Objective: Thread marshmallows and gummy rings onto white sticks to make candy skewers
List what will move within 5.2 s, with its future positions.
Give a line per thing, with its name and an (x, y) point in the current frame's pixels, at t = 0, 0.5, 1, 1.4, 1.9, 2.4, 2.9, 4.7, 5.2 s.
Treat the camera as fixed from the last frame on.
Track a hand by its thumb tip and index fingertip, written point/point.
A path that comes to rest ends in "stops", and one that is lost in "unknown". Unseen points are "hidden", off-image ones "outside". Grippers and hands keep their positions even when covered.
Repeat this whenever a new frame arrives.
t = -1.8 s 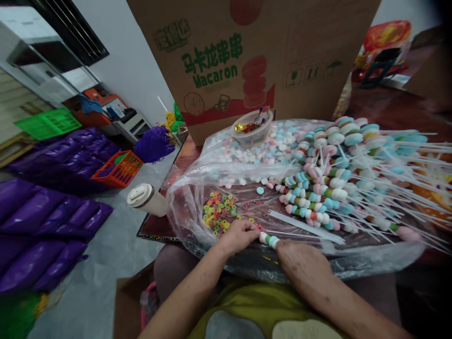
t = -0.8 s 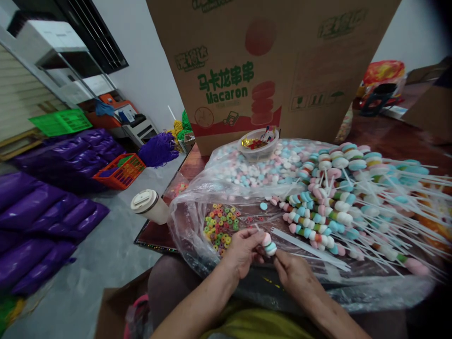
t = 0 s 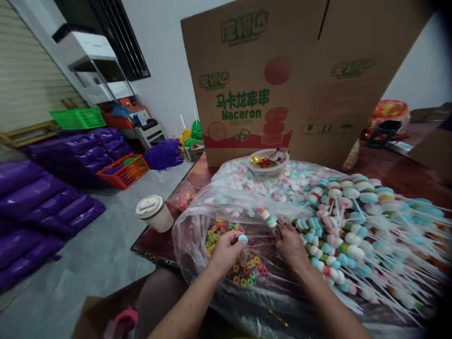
white stick with marshmallows and green and red rings: (267, 218) (271, 229) (266, 264) (266, 266) (261, 266) (251, 261) (255, 264) hidden hidden
white stick with pink marshmallows and yellow rings: hidden hidden hidden hidden hidden hidden hidden (289, 253) (277, 236)
blue and white marshmallow: (242, 239) (255, 248) (245, 243) (245, 244) (249, 250) hidden hidden hidden hidden
left hand: (248, 241)/(247, 239) (268, 258)/(265, 248) (251, 248)/(249, 240) (249, 252)/(251, 245) (247, 260)/(255, 253) (243, 236)/(244, 240) (248, 234)/(250, 248) (240, 203)/(240, 203) (257, 225)/(253, 227)
right hand: (274, 231)/(270, 230) (261, 245)/(260, 244) (284, 292)/(276, 294) (289, 295)/(279, 296) (283, 299)/(273, 296) (267, 287)/(258, 291) (266, 288)/(256, 283) (301, 261)/(301, 270) (285, 247)/(282, 248)

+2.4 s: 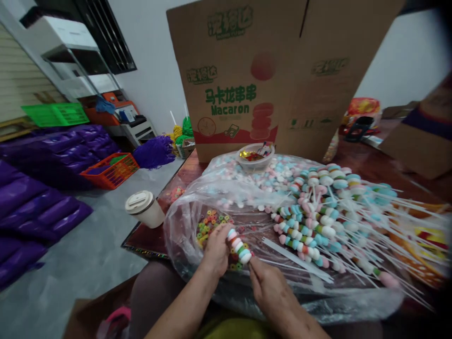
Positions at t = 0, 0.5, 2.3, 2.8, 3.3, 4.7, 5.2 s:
white stick with pink marshmallows and yellow rings: hidden hidden (274, 238) (263, 224) hidden (242, 240) (242, 244)
white marshmallow: hidden hidden hidden hidden (223, 227) (230, 234) (230, 235)
left hand: (231, 224)/(232, 228) (235, 222)/(237, 235) (229, 196)/(230, 196) (246, 216)/(241, 218) (227, 226)/(224, 225) (232, 235)/(232, 233) (234, 238)/(231, 236)
right hand: (252, 268)/(245, 273) (252, 269)/(244, 267) (283, 244)/(284, 252) (270, 233)/(267, 234) (248, 217)/(247, 217) (249, 251)/(238, 246) (256, 257)/(244, 245)

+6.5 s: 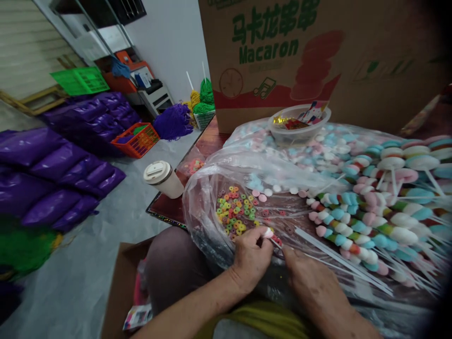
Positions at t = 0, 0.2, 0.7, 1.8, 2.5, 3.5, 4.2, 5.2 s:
white stick with pink marshmallows and yellow rings: (275, 243) (278, 238) (276, 243) (282, 247) (280, 202) (292, 207) (291, 212) (278, 234)
pink marshmallow: hidden hidden hidden hidden hidden (281, 222) (283, 229) (260, 214)
left hand: (269, 243)/(276, 235) (271, 243)/(280, 237) (249, 225)/(249, 226) (260, 227)/(262, 227) (259, 199)/(259, 195) (287, 225)/(275, 222) (288, 235)/(291, 222) (266, 218)/(262, 211)
right hand: (296, 264)/(280, 253) (288, 250)/(278, 247) (286, 258)/(280, 262) (292, 259)/(285, 260) (283, 213)/(275, 210) (289, 219)/(279, 220) (287, 224)/(273, 219) (292, 253)/(279, 252)

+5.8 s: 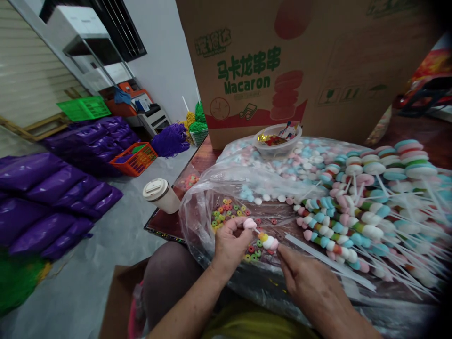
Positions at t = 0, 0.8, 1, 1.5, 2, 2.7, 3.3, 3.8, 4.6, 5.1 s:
white stick with pink marshmallows and yellow rings: (268, 242) (260, 235) (249, 238) (290, 227) (296, 251) (288, 248) (289, 257) (289, 251) (302, 261) (297, 264)
yellow gummy ring: hidden hidden hidden hidden hidden (267, 228) (270, 240) (275, 242) (290, 248) (285, 252)
left hand: (254, 228)/(252, 221) (241, 221)/(242, 215) (245, 219)/(248, 223) (252, 224)/(250, 217) (260, 244)/(263, 247) (266, 229)/(268, 230) (266, 241)/(273, 240) (271, 247)/(277, 249) (273, 252)/(276, 253) (272, 239)/(271, 242)
right hand: (282, 259)/(273, 257) (267, 249)/(261, 255) (261, 256)/(252, 261) (297, 245)/(291, 251) (309, 266)/(304, 273) (304, 266)/(299, 268) (310, 279)/(301, 278) (307, 276)/(299, 277) (314, 279)/(302, 275) (313, 281)/(302, 280)

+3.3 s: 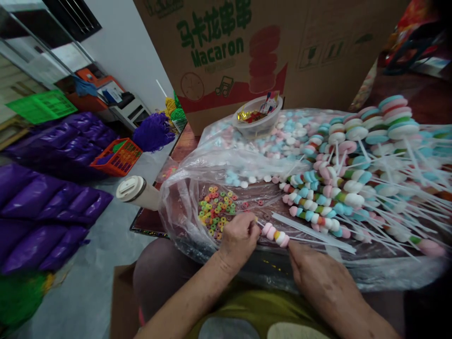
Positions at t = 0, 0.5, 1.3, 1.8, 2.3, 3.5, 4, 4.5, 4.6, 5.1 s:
white stick with pink marshmallows and yellow rings: (275, 235) (274, 231) (287, 238) (283, 241) (271, 234) (257, 214) (236, 175) (255, 182) (254, 184) (258, 216)
pale blue marshmallow: hidden hidden hidden hidden hidden hidden hidden (249, 198) (248, 200) (231, 201)
yellow gummy ring: (254, 223) (260, 224) (276, 227) (272, 231) (259, 227) hidden hidden hidden hidden hidden
left hand: (251, 224)/(258, 222) (256, 230)/(263, 230) (259, 234)/(262, 234) (257, 221)/(256, 225) (254, 218)/(255, 217) (250, 200)/(255, 202) (233, 187)/(238, 183) (244, 195)/(246, 190) (247, 200)/(249, 193) (237, 204)/(231, 195)
right hand: (295, 253)/(287, 253) (292, 252)/(285, 253) (298, 253)/(288, 251) (298, 255)/(288, 255) (289, 251)/(278, 250) (265, 223)/(260, 229) (244, 187)/(240, 183) (254, 198)/(250, 193) (250, 199)/(247, 195) (270, 233)/(263, 233)

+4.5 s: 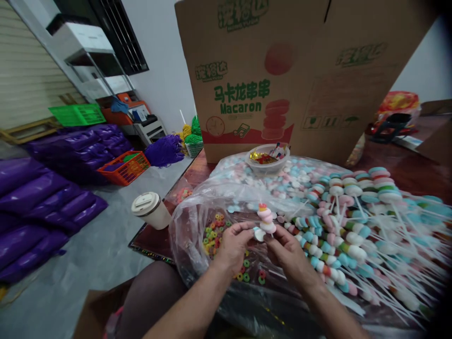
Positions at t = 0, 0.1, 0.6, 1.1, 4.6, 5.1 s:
white stick with pink marshmallows and yellow rings: (266, 219) (266, 221) (267, 254) (261, 253) hidden hidden
white stick: hidden hidden hidden hidden (254, 227) (265, 248)
pale blue marshmallow: (259, 234) (259, 236) (242, 233) (244, 235) hidden hidden
round blue marshmallow: hidden hidden hidden hidden (254, 243) (248, 252)
left hand: (255, 230)/(256, 226) (259, 236)/(260, 229) (249, 238)/(242, 227) (248, 243)/(244, 229) (249, 245)/(257, 237) (252, 251)/(252, 246)
right hand: (265, 235)/(260, 229) (262, 235)/(258, 230) (279, 274)/(271, 273) (276, 277)/(267, 275) (260, 234)/(257, 233) (260, 255)/(255, 248)

